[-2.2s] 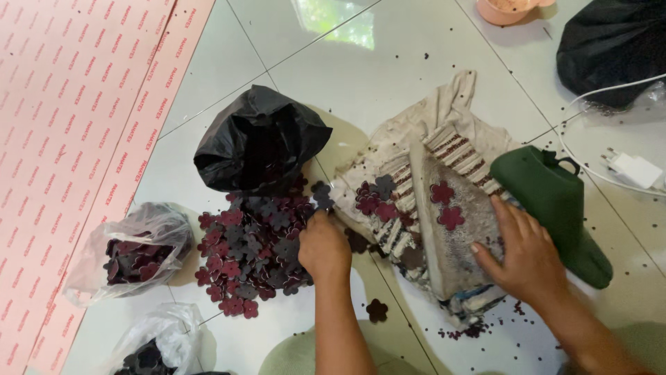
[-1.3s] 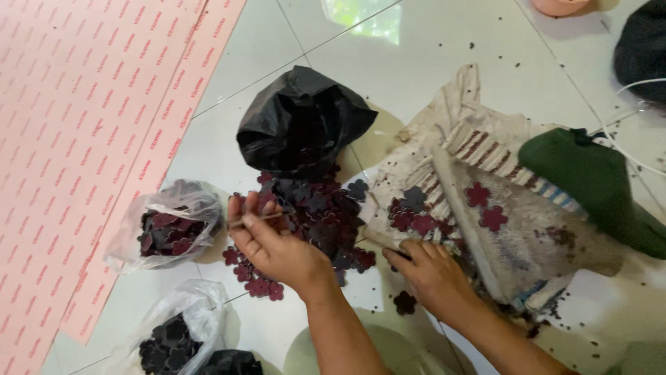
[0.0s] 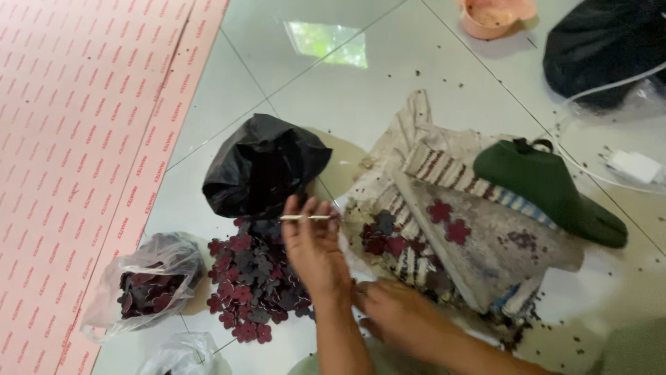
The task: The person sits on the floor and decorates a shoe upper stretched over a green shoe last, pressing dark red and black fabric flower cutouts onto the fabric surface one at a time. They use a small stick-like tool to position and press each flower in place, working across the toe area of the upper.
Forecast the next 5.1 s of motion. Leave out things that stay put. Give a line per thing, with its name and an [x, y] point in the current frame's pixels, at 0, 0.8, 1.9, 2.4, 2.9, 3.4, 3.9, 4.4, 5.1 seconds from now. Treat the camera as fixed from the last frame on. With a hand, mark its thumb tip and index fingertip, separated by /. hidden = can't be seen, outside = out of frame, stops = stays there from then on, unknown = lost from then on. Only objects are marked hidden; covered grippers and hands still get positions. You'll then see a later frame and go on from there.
green shoe last: [543, 191] [532, 189] [536, 189] [583, 291] [494, 219] outside [553, 215] [510, 213] [544, 244]
thin metal stick tool: [306, 217] [392, 209] [415, 214] [427, 212] hidden hidden hidden hidden [423, 213]
left hand: [301, 215]/[292, 199] [396, 210]/[386, 192] [417, 219]/[419, 210] [426, 216]/[427, 207] [428, 224]/[431, 213] [438, 215]/[436, 203] [440, 214]/[437, 203] [429, 212]/[429, 204] [427, 219]/[430, 211]
right hand: [365, 326]/[353, 304] [517, 224]/[555, 184] [523, 244]/[554, 195] [570, 342]/[593, 285] [484, 276]/[515, 222] [549, 292]/[601, 222] [525, 284]/[554, 235] [499, 270]/[541, 218] [538, 300]/[582, 237]

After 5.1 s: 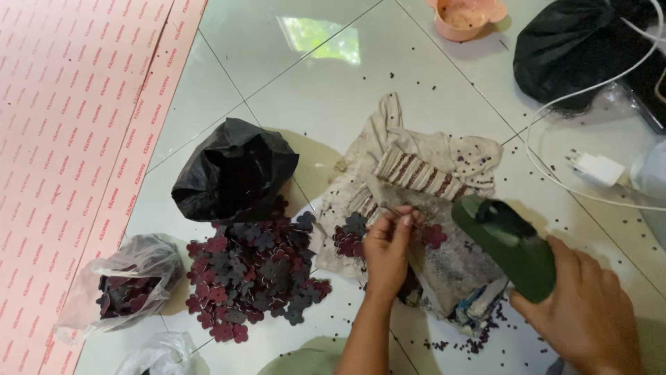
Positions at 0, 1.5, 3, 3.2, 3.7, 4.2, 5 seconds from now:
green shoe last: [506, 246] [491, 260] [604, 284] [635, 369] [638, 364] [492, 267] [499, 250]
thin metal stick tool: [402, 214] [407, 226] hidden hidden hidden [424, 222] [419, 243]
left hand: [405, 219]/[408, 211] [411, 232]/[417, 229] [433, 243]/[436, 226] [435, 240]/[437, 225] [433, 239]/[436, 225] [427, 229]/[428, 220] [422, 244]/[414, 231]
right hand: [512, 299]/[555, 237] [494, 309]/[535, 253] [523, 332]/[572, 269] [513, 325]/[581, 260] [535, 341]/[593, 266] [491, 318]/[536, 263] [492, 299]/[537, 254]

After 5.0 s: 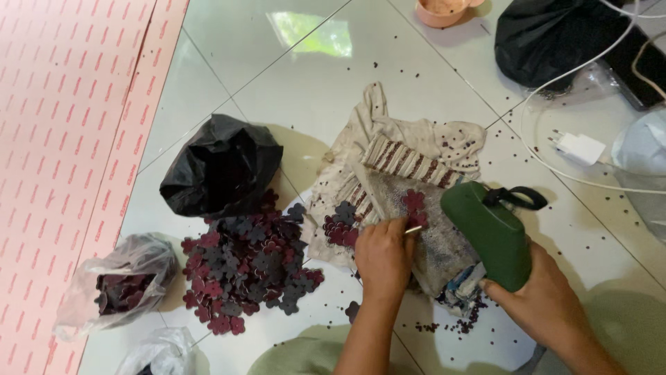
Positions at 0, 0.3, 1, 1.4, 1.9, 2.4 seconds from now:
thin metal stick tool: [410, 230] [392, 227] [383, 208] [404, 208] [338, 225] [342, 224]
dark red flower cutout: [417, 221] [417, 221] [408, 211] [411, 214] hidden hidden
left hand: [413, 231]/[405, 219] [409, 231]/[401, 229] [391, 207]/[385, 191] [419, 219]/[409, 208] [349, 234]/[340, 219] [361, 238]/[346, 234]
right hand: [484, 282]/[526, 236] [478, 282]/[520, 233] [471, 283]/[518, 233] [473, 281]/[514, 233] [479, 278]/[510, 239] [477, 280]/[518, 232]

